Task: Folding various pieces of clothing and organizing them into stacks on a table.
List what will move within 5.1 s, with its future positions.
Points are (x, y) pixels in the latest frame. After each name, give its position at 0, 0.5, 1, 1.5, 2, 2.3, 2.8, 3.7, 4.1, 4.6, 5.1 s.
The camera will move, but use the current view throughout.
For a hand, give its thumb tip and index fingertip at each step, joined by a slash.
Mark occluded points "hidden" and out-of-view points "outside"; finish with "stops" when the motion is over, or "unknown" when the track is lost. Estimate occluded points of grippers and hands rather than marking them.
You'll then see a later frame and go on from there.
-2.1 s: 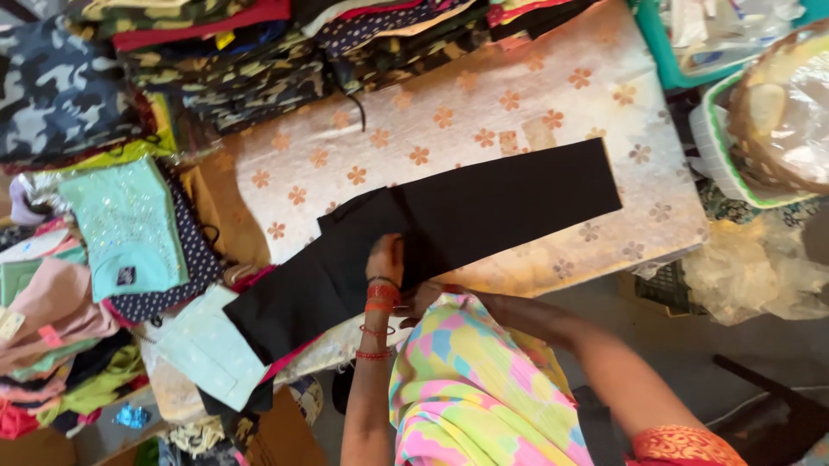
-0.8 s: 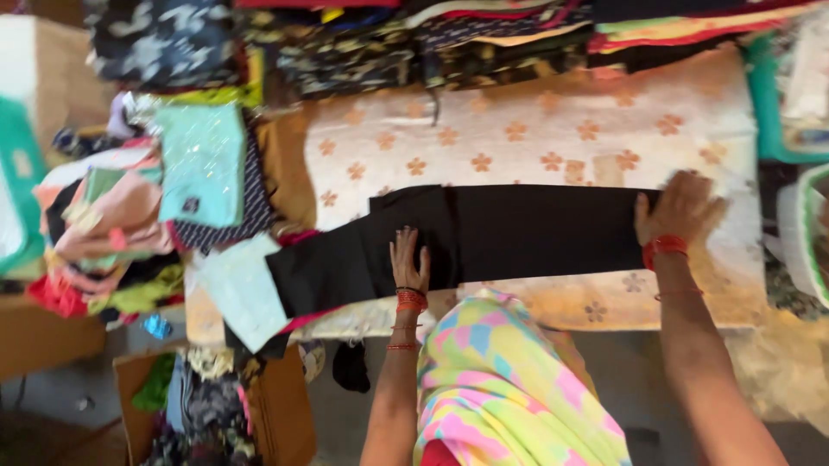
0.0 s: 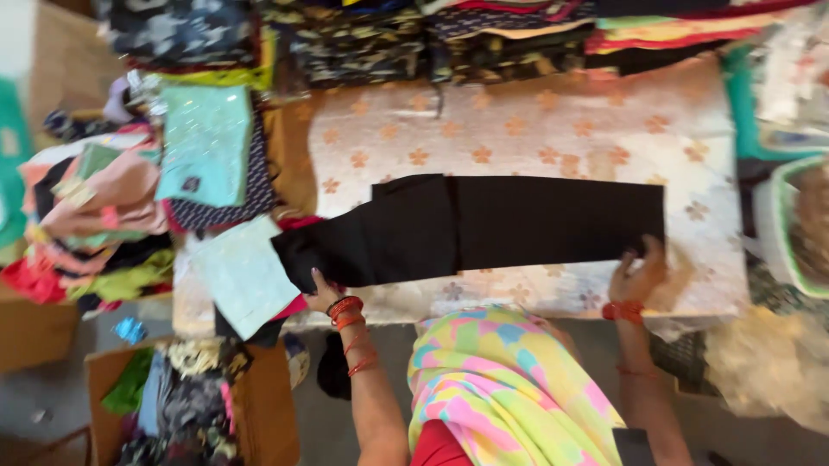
black pants: (479, 225) (510, 235) (496, 234) (495, 230) (498, 227) stops
left hand: (314, 267)/(312, 274) (515, 272)/(520, 258) (379, 259)/(355, 242) (377, 259)/(358, 253) (374, 267)/(355, 253) (453, 231)/(446, 202) (424, 211)/(409, 186) (446, 254)/(434, 223) (404, 256)/(388, 230) (494, 229)/(489, 194) (424, 194)/(417, 167)
right hand: (630, 250)/(648, 235) (627, 237)/(593, 221) (621, 239)/(624, 230) (629, 211)/(645, 202) (639, 231)/(662, 206) (503, 241)/(515, 207) (617, 194)/(650, 165) (503, 246)/(519, 213) (627, 221)/(663, 201) (476, 241)/(475, 213) (641, 175)/(669, 149)

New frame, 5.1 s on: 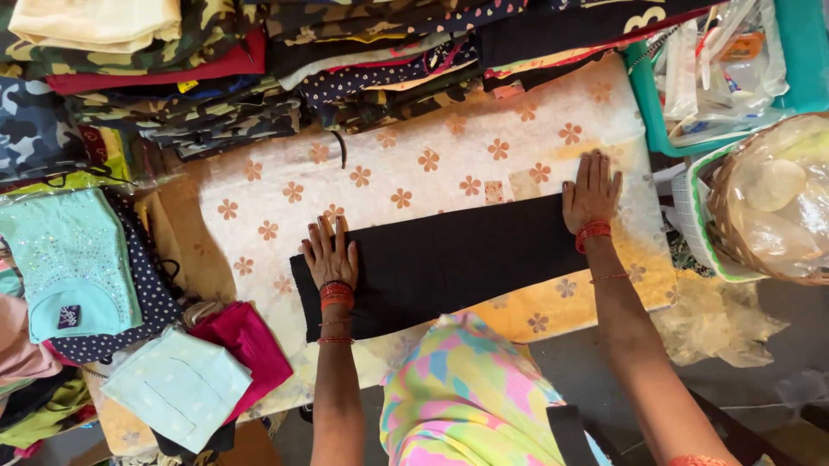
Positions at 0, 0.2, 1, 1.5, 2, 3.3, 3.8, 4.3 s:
black pants: (443, 264) (443, 264) (456, 258) (457, 258) (447, 259) (442, 277) stops
left hand: (353, 242)/(339, 216) (352, 240)/(337, 213) (312, 257)/(309, 246) (314, 269)/(304, 255) (313, 272)/(301, 260) (322, 343)/(325, 325) (430, 284)/(422, 253) (362, 286)/(337, 262)
right hand: (566, 183)/(588, 152) (559, 181)/(586, 149) (568, 202)/(567, 182) (570, 197)/(566, 174) (563, 196)/(563, 180) (596, 267)/(582, 265) (429, 303)/(427, 268) (563, 215)/(591, 187)

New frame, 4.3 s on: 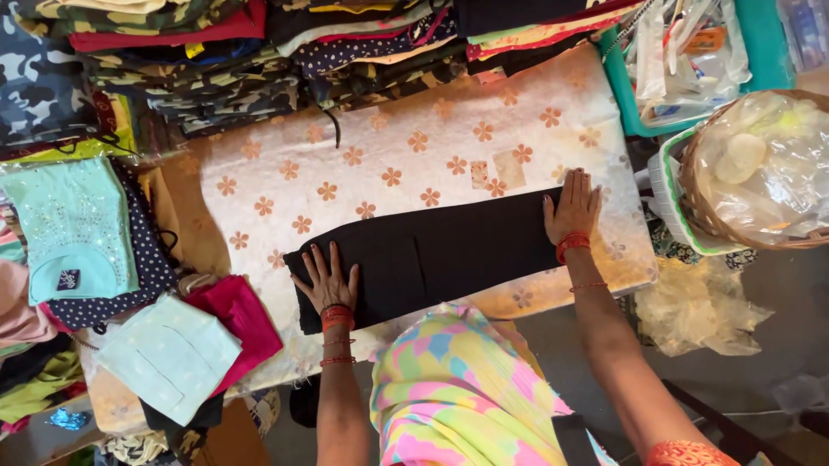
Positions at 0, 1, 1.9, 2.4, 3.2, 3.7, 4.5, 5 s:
black pants: (433, 256) (433, 256) (437, 238) (433, 266) (437, 244) (439, 241) (397, 252) (397, 252)
left hand: (355, 264)/(331, 241) (352, 327)/(340, 296) (302, 289)/(302, 276) (302, 255)/(301, 253) (306, 263)/(275, 257) (326, 263)/(309, 246) (381, 248)/(381, 241) (441, 262)/(430, 228)
right hand: (546, 196)/(572, 169) (546, 225)/(569, 197) (567, 236)/(567, 222) (578, 206)/(592, 216) (569, 208)/(579, 202) (573, 194)/(580, 190) (445, 255)/(445, 238) (448, 241)/(455, 206)

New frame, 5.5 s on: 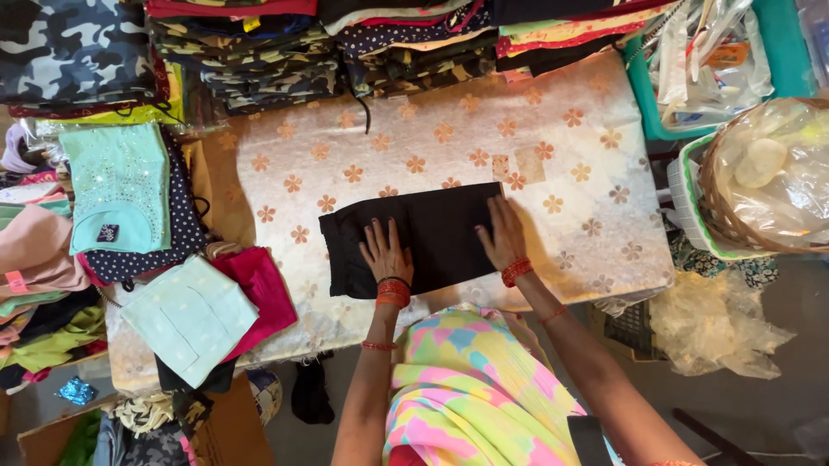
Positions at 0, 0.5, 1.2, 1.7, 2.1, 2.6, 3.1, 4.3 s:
black pants: (414, 241) (416, 239) (454, 231) (432, 229) (433, 233) (430, 236) (430, 236) (428, 251)
left hand: (408, 246)/(392, 219) (434, 251)/(420, 231) (482, 238)/(476, 220) (440, 276)/(450, 275) (394, 263)/(398, 258) (434, 250)/(425, 219) (416, 246)/(399, 221) (394, 247)/(370, 228)
right hand: (474, 232)/(485, 201) (498, 223)/(511, 220) (512, 207)/(525, 205) (427, 241)/(427, 236) (492, 214)/(503, 190) (436, 240)/(443, 206) (444, 276)/(440, 241) (442, 218)/(462, 186)

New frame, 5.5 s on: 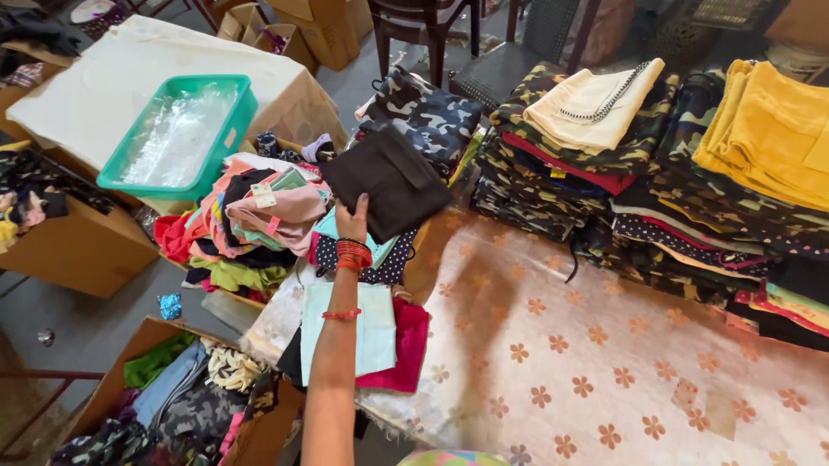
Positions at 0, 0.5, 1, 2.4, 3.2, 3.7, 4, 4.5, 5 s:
black pants: (385, 183) (373, 203) (371, 203) (380, 206) stops
pale blue pants: (352, 331) (352, 331) (352, 331) (354, 331) (443, 344) (623, 421) (621, 425) (650, 421) (651, 428)
left hand: (367, 197)/(357, 192) (369, 245)/(359, 237) (402, 237)/(393, 220) (397, 333)/(389, 332) (492, 371)/(489, 370) (531, 389)/(537, 363) (510, 426)/(525, 397) (543, 359)/(543, 358) (556, 394)/(564, 390)

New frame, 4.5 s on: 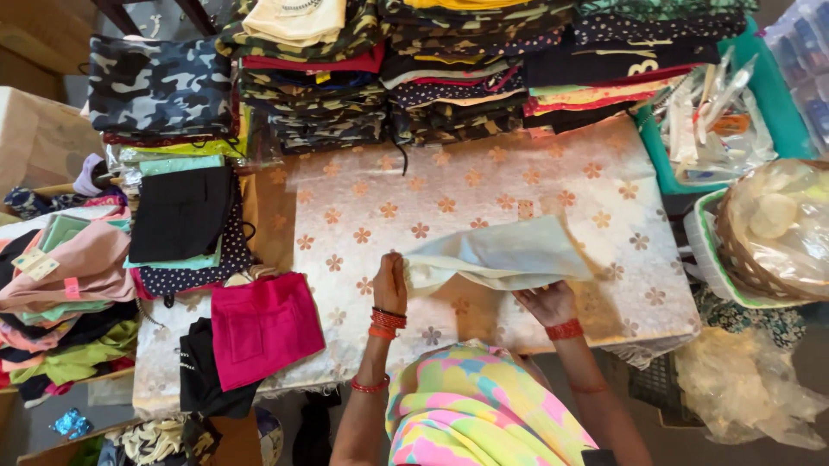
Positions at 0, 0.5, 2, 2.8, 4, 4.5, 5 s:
pale blue pants: (499, 255) (494, 261) (474, 282) (479, 277) (431, 286) (443, 288) (444, 296)
left hand: (399, 262)/(399, 261) (408, 285)/(413, 277) (354, 283)/(352, 283) (351, 314)/(351, 310) (400, 265)/(409, 243) (418, 262)/(437, 244) (427, 274)/(435, 259)
right hand: (554, 271)/(536, 266) (566, 231)/(555, 221) (507, 325)/(515, 283) (596, 276)/(595, 262) (571, 286)/(605, 280) (603, 270)/(622, 263) (491, 293)/(497, 264)

